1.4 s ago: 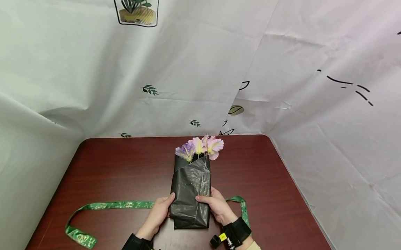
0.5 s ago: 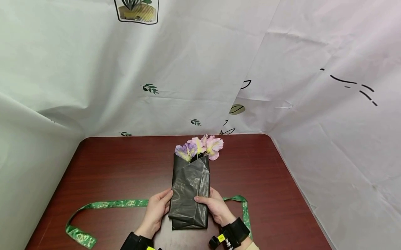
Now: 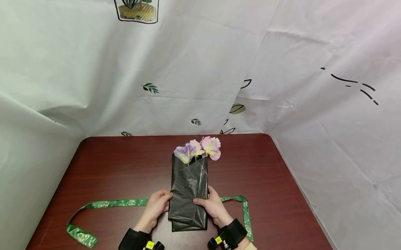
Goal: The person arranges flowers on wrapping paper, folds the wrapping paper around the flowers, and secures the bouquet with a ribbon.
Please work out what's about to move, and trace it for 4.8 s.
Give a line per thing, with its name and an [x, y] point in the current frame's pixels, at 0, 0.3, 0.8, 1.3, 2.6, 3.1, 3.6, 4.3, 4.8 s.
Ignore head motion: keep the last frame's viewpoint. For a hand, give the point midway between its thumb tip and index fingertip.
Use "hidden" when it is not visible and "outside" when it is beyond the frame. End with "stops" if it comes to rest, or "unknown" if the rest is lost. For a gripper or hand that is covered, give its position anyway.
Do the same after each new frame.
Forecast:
left hand: [174, 197] [175, 193] [171, 188] [171, 188] [190, 201] [184, 195] [177, 194] [122, 209] [120, 206]
right hand: [198, 195] [198, 195] [198, 196] [198, 196] [220, 183] [219, 184] [222, 185] [230, 199] [229, 196]

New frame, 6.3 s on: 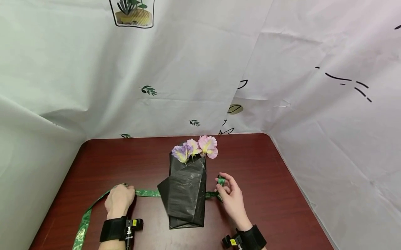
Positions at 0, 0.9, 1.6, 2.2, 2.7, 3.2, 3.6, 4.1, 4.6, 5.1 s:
green patterned ribbon: [152, 194] [191, 178] [192, 180] [189, 178] [190, 185] [191, 187] [190, 191] [189, 187] [186, 191] [186, 192]
left hand: [126, 192] [191, 195] [192, 191] [192, 193] [188, 193] [189, 189] [184, 192] [183, 189] [163, 193] [159, 195]
right hand: [220, 181] [186, 187] [193, 179] [191, 182] [190, 195] [196, 194] [207, 195] [197, 187] [212, 192] [220, 193]

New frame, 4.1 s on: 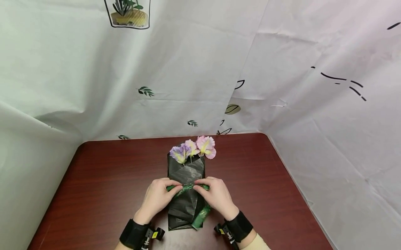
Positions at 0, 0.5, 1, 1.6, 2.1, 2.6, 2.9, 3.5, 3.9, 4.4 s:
flower bouquet in black wrapping paper: [187, 183] [184, 182] [183, 181] [181, 179] [176, 179] [176, 179] [177, 180] stops
green patterned ribbon: [187, 187] [184, 191] [184, 193] [183, 191] [180, 194] stops
left hand: [181, 189] [161, 195] [157, 196] [151, 195] [144, 198] [141, 195] [142, 186] [158, 201] [161, 196] [172, 188]
right hand: [195, 188] [210, 192] [218, 193] [224, 192] [231, 192] [231, 197] [226, 209] [209, 203] [209, 200] [202, 196]

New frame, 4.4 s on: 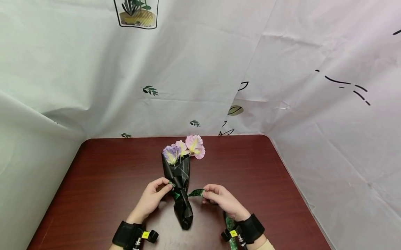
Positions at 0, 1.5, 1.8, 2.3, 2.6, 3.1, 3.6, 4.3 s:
left hand: [172, 188] [174, 195] [176, 194] [176, 194] [167, 186] [167, 195] [171, 195] [186, 208]
right hand: [203, 197] [177, 183] [178, 192] [180, 191] [181, 192] stops

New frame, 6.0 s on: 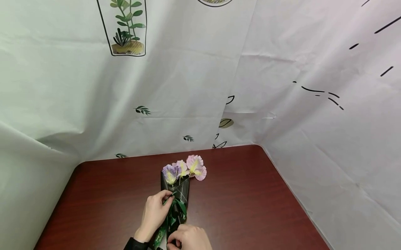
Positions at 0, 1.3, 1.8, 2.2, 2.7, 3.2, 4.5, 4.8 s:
flower bouquet in black wrapping paper: [176, 202] [178, 188] stops
green patterned ribbon: [175, 210] [176, 196] [178, 191] [179, 189] [181, 190] [181, 189] [178, 192] [177, 191]
left hand: [174, 200] [172, 189] [174, 187] [177, 188] [182, 195] [181, 195] [181, 190] [175, 192]
right hand: [168, 245] [178, 209] [184, 196] [184, 192] [187, 195] [185, 192] [181, 195] [184, 192]

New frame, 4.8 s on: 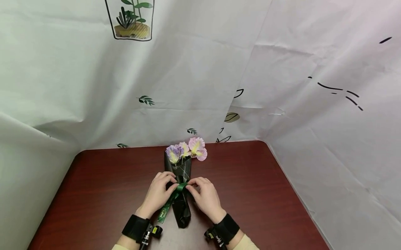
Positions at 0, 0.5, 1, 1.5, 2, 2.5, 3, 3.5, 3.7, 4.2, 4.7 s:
left hand: [178, 187] [172, 188] [168, 190] [165, 193] [159, 194] [159, 197] [157, 192] [160, 180] [161, 179] [157, 189] unknown
right hand: [187, 188] [190, 188] [188, 190] [193, 188] [197, 188] [199, 189] [200, 183] [196, 178] [196, 175] [203, 181] unknown

